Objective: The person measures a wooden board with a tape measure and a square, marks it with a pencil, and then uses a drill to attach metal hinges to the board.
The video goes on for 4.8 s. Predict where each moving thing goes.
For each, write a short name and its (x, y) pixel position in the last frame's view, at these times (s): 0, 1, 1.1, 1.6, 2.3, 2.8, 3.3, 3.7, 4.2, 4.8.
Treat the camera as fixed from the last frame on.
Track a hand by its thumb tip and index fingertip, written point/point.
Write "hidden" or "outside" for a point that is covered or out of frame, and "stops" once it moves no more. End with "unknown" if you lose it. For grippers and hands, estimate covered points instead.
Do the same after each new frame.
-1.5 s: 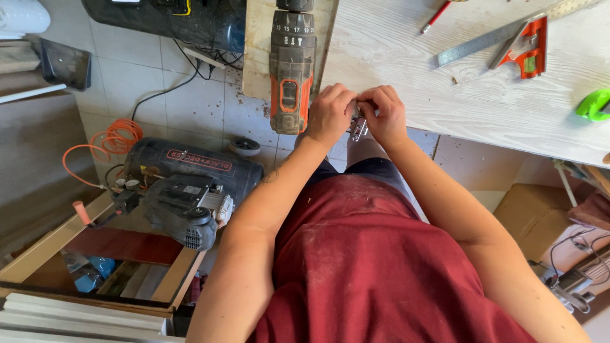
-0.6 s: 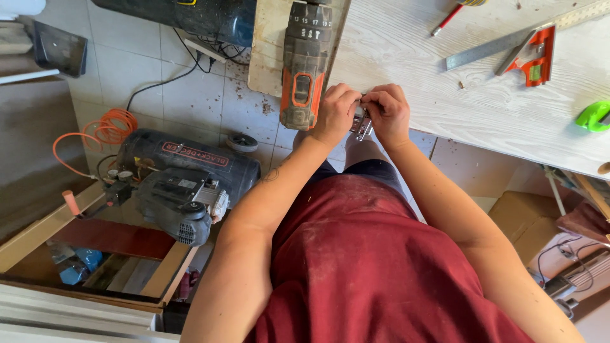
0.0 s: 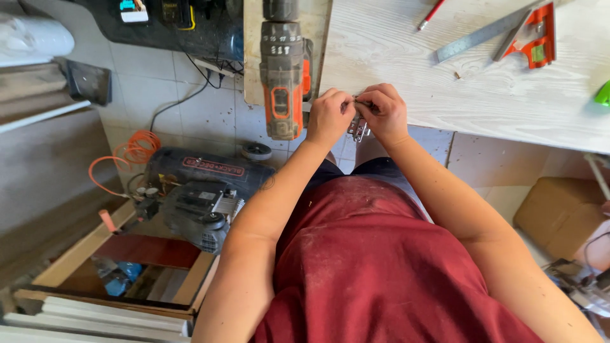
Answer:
orange and grey cordless drill: (284, 78) (284, 78) (284, 78) (284, 78) (284, 78) (284, 78) (264, 77) (323, 140) (338, 138) (338, 138)
metal cabinet hinge: (358, 124) (362, 125) (362, 125) (363, 125) (362, 126) (361, 125) (363, 124) (364, 128) (365, 134) (365, 136)
left hand: (351, 103)/(350, 104) (351, 104)/(349, 107) (351, 104)/(350, 107) (350, 103)/(349, 106) (350, 104)/(351, 106) (329, 124)/(312, 126) (263, 96)/(265, 82) (305, 154)/(308, 137) (323, 150)/(323, 132) (323, 152)/(322, 133)

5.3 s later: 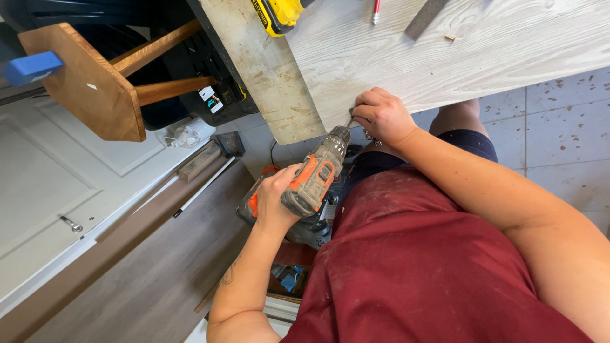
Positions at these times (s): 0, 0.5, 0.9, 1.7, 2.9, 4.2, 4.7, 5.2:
orange and grey cordless drill: (312, 176) (312, 175) (312, 174) (314, 165) (312, 166) (296, 179) (294, 204) (297, 206)
metal cabinet hinge: (373, 139) (372, 139) (371, 139) hidden (366, 121) stops
small screw: (449, 37) (449, 37) (449, 37) (449, 37) (449, 37) hidden (390, 118) (384, 129)
left hand: (318, 186)/(308, 167) (318, 187)/(307, 168) (319, 185)/(307, 167) (310, 182)/(303, 174) (310, 181)/(306, 172) (311, 190)/(300, 162) (313, 201)/(307, 190) (322, 211)/(316, 199)
right hand: (350, 113)/(357, 115) (351, 112)/(357, 113) (351, 113)/(356, 114) (350, 113)/(355, 115) (360, 127)/(362, 107) (440, 37)/(440, 39) (387, 114)/(384, 110) (382, 129)/(378, 127)

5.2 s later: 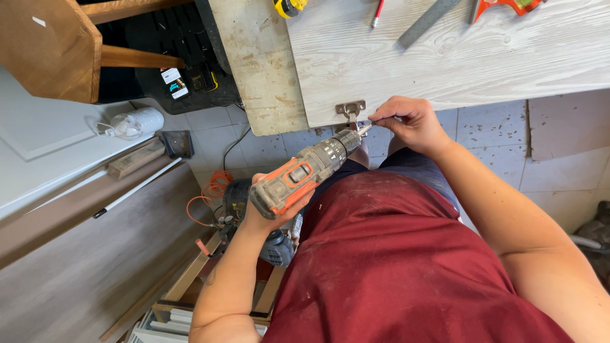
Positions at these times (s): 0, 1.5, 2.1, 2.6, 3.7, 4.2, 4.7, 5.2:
orange and grey cordless drill: (300, 174) (340, 150) (341, 147) (338, 151) (362, 103) (281, 117) (216, 66) (230, 68)
orange combination square with steel ruler: (496, 5) (496, 5) (496, 5) (496, 5) (496, 5) (496, 5) outside (285, 137)
small screw: (373, 123) (360, 108) (359, 106) (362, 106) (362, 106) (362, 106) (362, 106) hidden
left hand: (316, 190)/(310, 177) (316, 150)/(323, 141) (317, 146)/(324, 136) (323, 160)/(317, 147) (330, 155)/(324, 150) (274, 123)/(284, 103) (234, 54)/(243, 57) (247, 88)/(216, 76)
right hand: (374, 121)/(371, 117) (364, 98)/(379, 107) (364, 97)/(379, 106) (368, 145)/(369, 136) (346, 154)/(332, 144) (459, 19)/outside (483, 25)/outside (343, 128)/(346, 132)

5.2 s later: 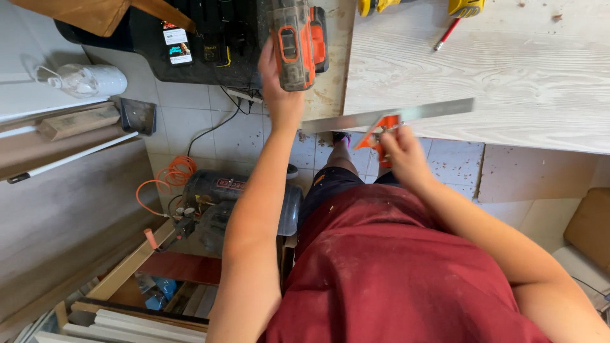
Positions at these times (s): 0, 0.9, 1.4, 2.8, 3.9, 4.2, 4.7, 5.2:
orange combination square with steel ruler: (383, 127) (324, 114) stops
left hand: (304, 69)/(271, 47) (281, 97)/(264, 91) (285, 99)/(264, 91) (327, 148)/(332, 101) (330, 58)/(305, 30) (315, 68)/(291, 41) (332, 147)/(327, 97) (326, 147)/(334, 99)
right hand: (386, 135)/(387, 139) (335, 145)/(339, 111) (328, 145)/(346, 106) (377, 106)/(342, 104) (380, 118)/(345, 107) (380, 117)/(344, 107) (382, 114)/(340, 105) (379, 119)/(342, 105)

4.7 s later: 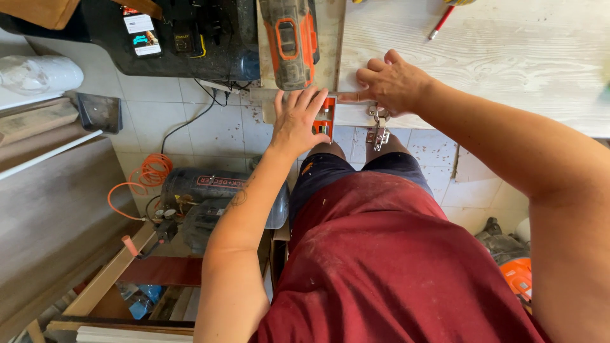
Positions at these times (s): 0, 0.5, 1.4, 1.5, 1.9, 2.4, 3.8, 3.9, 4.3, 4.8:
left hand: (331, 144)/(325, 91) (324, 143)/(332, 93) (323, 143)/(333, 97) (322, 144)/(332, 96) (300, 122)/(301, 97) (311, 119)/(320, 94) (311, 123)/(323, 95) (310, 124)/(323, 94) stops
right hand: (381, 107)/(338, 100) (378, 112)/(340, 100) (382, 113)/(338, 104) (382, 115)/(337, 104) (381, 114)/(338, 104) (380, 113)/(342, 105) (381, 114)/(344, 105) (380, 113)/(346, 107) (377, 108)/(365, 86) (381, 106)/(380, 94)

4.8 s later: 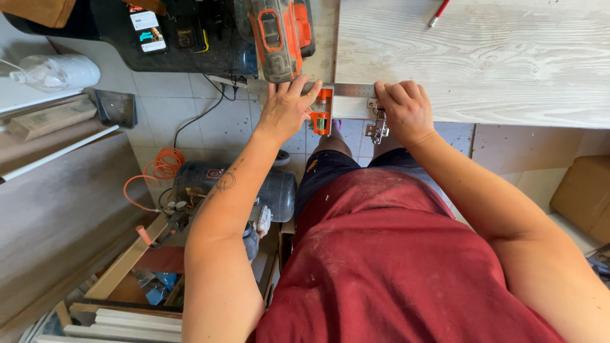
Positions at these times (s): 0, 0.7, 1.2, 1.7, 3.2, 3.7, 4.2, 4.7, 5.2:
right hand: (378, 97)/(377, 84) (378, 120)/(389, 104) (378, 117)/(375, 130) (379, 111)/(376, 126) (390, 97)/(370, 126) (379, 99)/(368, 124) stops

